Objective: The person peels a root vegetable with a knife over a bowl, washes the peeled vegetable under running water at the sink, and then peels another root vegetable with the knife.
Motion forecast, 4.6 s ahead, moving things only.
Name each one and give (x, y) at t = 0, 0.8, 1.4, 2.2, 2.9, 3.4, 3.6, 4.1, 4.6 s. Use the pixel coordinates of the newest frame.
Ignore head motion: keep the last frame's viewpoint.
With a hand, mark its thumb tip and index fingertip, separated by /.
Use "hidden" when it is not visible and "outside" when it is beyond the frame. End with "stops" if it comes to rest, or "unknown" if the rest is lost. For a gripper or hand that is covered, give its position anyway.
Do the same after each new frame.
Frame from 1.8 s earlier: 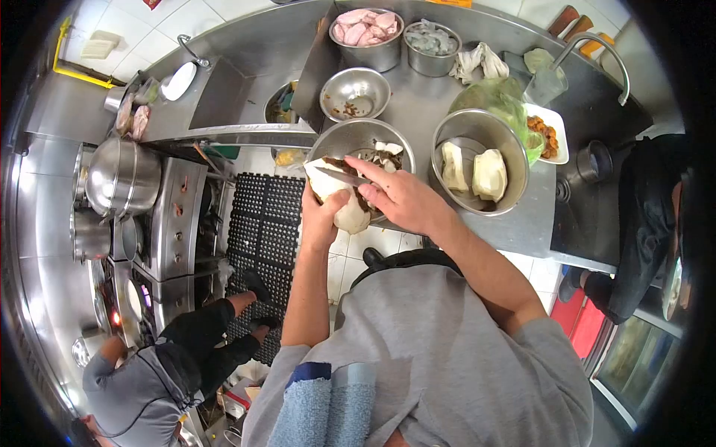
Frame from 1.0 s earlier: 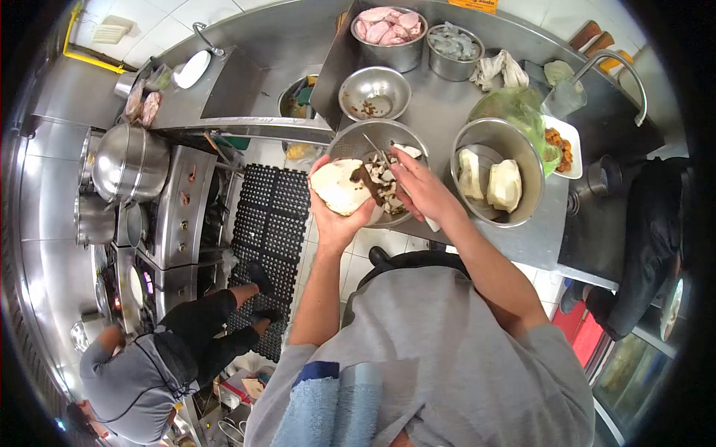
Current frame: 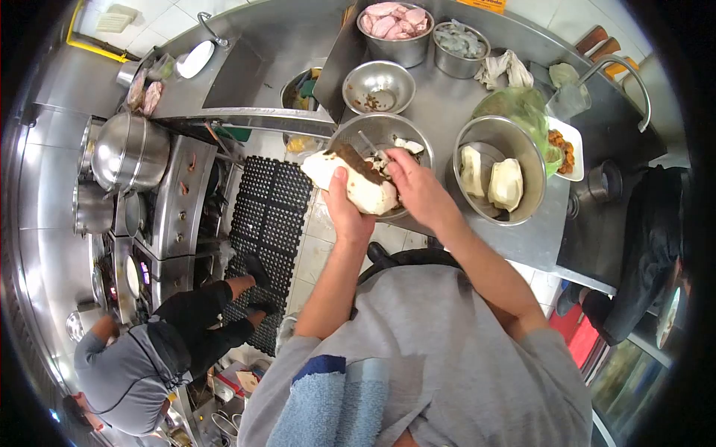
partly peeled brown and white root vegetable: (351, 180) (335, 167) (332, 163) (340, 171) (341, 162) (347, 163) (353, 165) (340, 165) (342, 166)
knife with a white handle: (378, 154) (371, 180) (385, 160) (390, 144) (374, 176) (376, 184) (379, 192) (363, 177) (372, 183)
left hand: (336, 169)/(343, 154) (311, 160)/(321, 147) (296, 158)/(316, 141) (308, 158)/(329, 144) (316, 145)/(339, 136) (321, 138)/(351, 132) (333, 137)/(359, 136) (321, 144)/(345, 139) (314, 142)/(346, 136)
right hand: (389, 165)/(384, 148) (380, 193)/(381, 155) (392, 166)/(386, 143) (390, 138)/(376, 145) (386, 187)/(375, 162) (391, 192)/(376, 161) (389, 201)/(371, 172) (371, 187)/(361, 162) (383, 193)/(375, 161)

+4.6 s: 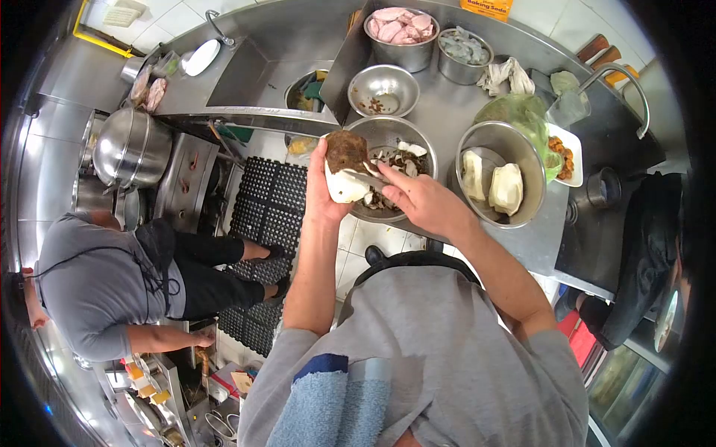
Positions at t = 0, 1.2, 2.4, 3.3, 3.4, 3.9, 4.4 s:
partly peeled brown and white root vegetable: (347, 167) (355, 164) (361, 181) (359, 175) (356, 173) (366, 160) (356, 150)
knife with a white handle: (377, 183) (381, 173) (374, 152) (372, 161) (369, 158) (375, 128) (401, 132)
left hand: (320, 141)/(351, 137) (330, 143)/(356, 135) (343, 153)/(364, 150) (344, 157)/(354, 150) (341, 156)/(351, 148) (349, 148)/(365, 138) (357, 149)/(341, 120)
right hand: (388, 193)/(380, 162) (386, 187)/(379, 158) (381, 151)/(375, 150) (380, 170)/(373, 146) (377, 166)/(372, 143) (387, 139)/(377, 122) (405, 130)/(407, 151)

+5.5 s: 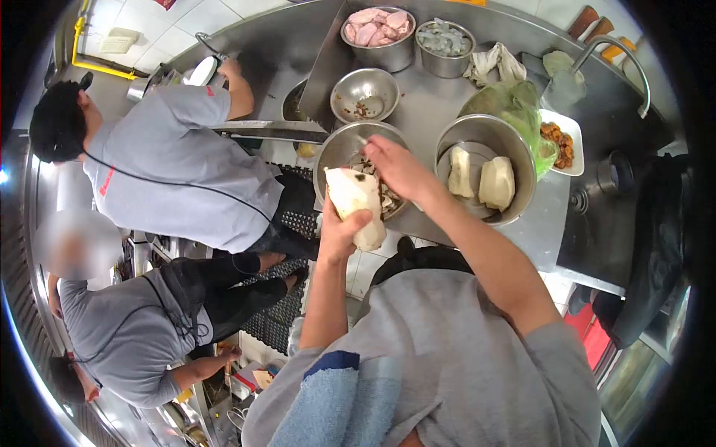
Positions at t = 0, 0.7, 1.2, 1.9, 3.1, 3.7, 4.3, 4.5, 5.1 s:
partly peeled brown and white root vegetable: (356, 203) (324, 189) (330, 180) (336, 188) (327, 187) (340, 179) (331, 176) (334, 176) (325, 171)
knife with a white handle: (368, 144) (357, 186) (364, 170) (360, 180) (365, 185) (350, 182) (362, 186) (358, 185) (375, 175)
left hand: (365, 211)/(348, 173) (324, 194)/(327, 155) (350, 185)/(325, 150) (319, 182)/(331, 159) (295, 169)/(324, 154) (311, 161)/(337, 149) (306, 155)/(332, 147) (309, 156)/(330, 146) (297, 154)/(319, 142)
right hand: (367, 149)/(362, 152) (366, 195)/(352, 165) (374, 178)/(352, 153) (369, 186)/(360, 156) (371, 188)/(359, 163) (363, 192)/(345, 171) (379, 192)/(356, 175) (376, 192)/(351, 176) (384, 177)/(370, 150)

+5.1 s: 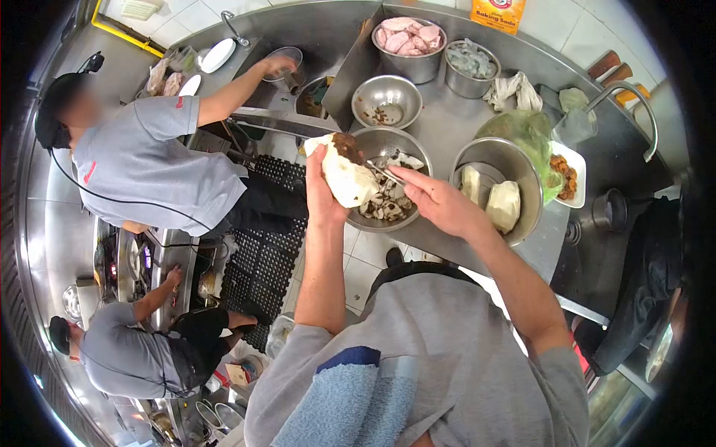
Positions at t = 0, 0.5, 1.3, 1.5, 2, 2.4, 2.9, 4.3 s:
partly peeled brown and white root vegetable: (345, 170) (345, 172) (346, 172) (350, 172) (350, 174) (352, 180) (361, 199) (353, 202)
knife with a white handle: (397, 181) (375, 203) (378, 193) (377, 194) (381, 193) (380, 196) (378, 165) (360, 184)
left hand: (319, 149)/(342, 140) (323, 155)/(336, 146) (326, 158)/(345, 146) (335, 159)/(348, 147) (335, 161)/(345, 151) (341, 169)/(353, 159) (353, 181)/(369, 173) (339, 185)/(356, 175)
right hand: (406, 184)/(395, 157) (388, 215)/(381, 178) (392, 209)/(380, 178) (391, 211)/(382, 179) (391, 207)/(382, 175) (388, 202)/(378, 172) (387, 173)/(382, 158) (372, 194)/(357, 170)

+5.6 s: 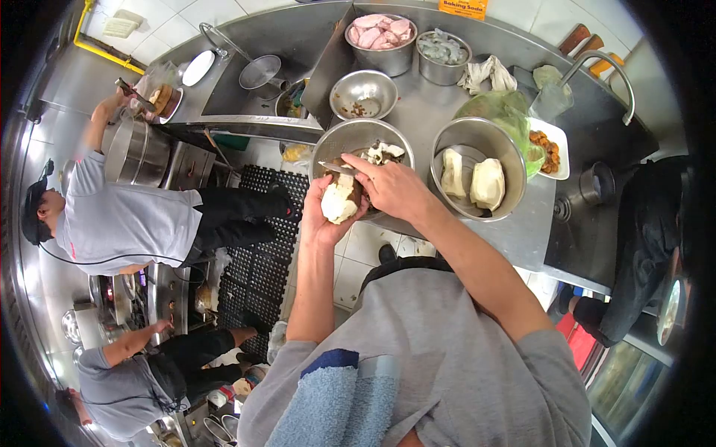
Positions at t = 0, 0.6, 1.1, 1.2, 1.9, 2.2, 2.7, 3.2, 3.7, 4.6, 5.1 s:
partly peeled brown and white root vegetable: (342, 193) (337, 182) (320, 165) (322, 163) (348, 172) (332, 169) (331, 171) (339, 180) (337, 187) (317, 160) (336, 172)
knife with a white handle: (349, 172) (362, 154) (357, 177) (354, 182) (367, 168) (363, 179) (355, 176) (352, 169) (363, 147) (346, 183) (364, 152)
left hand: (326, 176)/(343, 168) (310, 167)/(336, 157) (312, 152)/(309, 144) (310, 152)/(307, 146) (324, 153)/(331, 146) (313, 151)/(323, 145) (311, 154)/(318, 147) (317, 159)/(334, 152) (315, 164)/(341, 159) (293, 152)/(306, 142) (313, 157)/(330, 145)
right hand: (361, 178)/(347, 157) (370, 156)/(364, 151) (365, 182)/(361, 162) (362, 190)/(354, 164) (377, 173)/(365, 154) (375, 185)/(362, 166) (367, 183)/(353, 165) (360, 172)/(349, 154) (366, 148)/(359, 154) (357, 192)/(347, 164) (371, 155)/(364, 141)

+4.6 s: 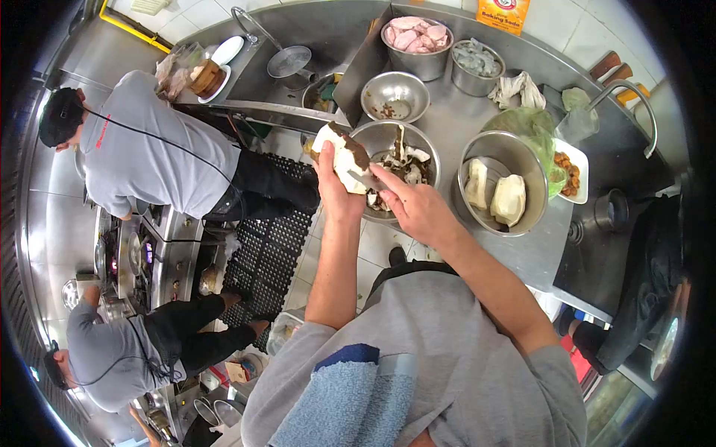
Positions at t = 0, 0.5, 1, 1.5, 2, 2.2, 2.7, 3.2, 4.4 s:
partly peeled brown and white root vegetable: (346, 158) (363, 172) (353, 168) (377, 188) (357, 174) (360, 176) (365, 182) (360, 179) (351, 175)
knife with a white handle: (375, 184) (393, 155) (382, 182) (388, 149) (386, 186) (382, 181) (396, 162) (387, 177) (390, 169)
left hand: (323, 146)/(336, 138) (343, 154)/(360, 144) (336, 149)/(345, 142) (359, 164)/(373, 159) (339, 152)/(347, 148) (343, 155)/(354, 150) (346, 160)/(365, 154) (344, 157)/(364, 153) (328, 161)/(351, 152)
right hand: (385, 194)/(378, 165) (401, 159)/(394, 144) (393, 189)/(383, 167) (394, 157)/(387, 140) (394, 190)/(382, 169) (390, 187)/(379, 166) (397, 167)/(395, 160) (394, 182)/(386, 167) (392, 172)/(393, 167)

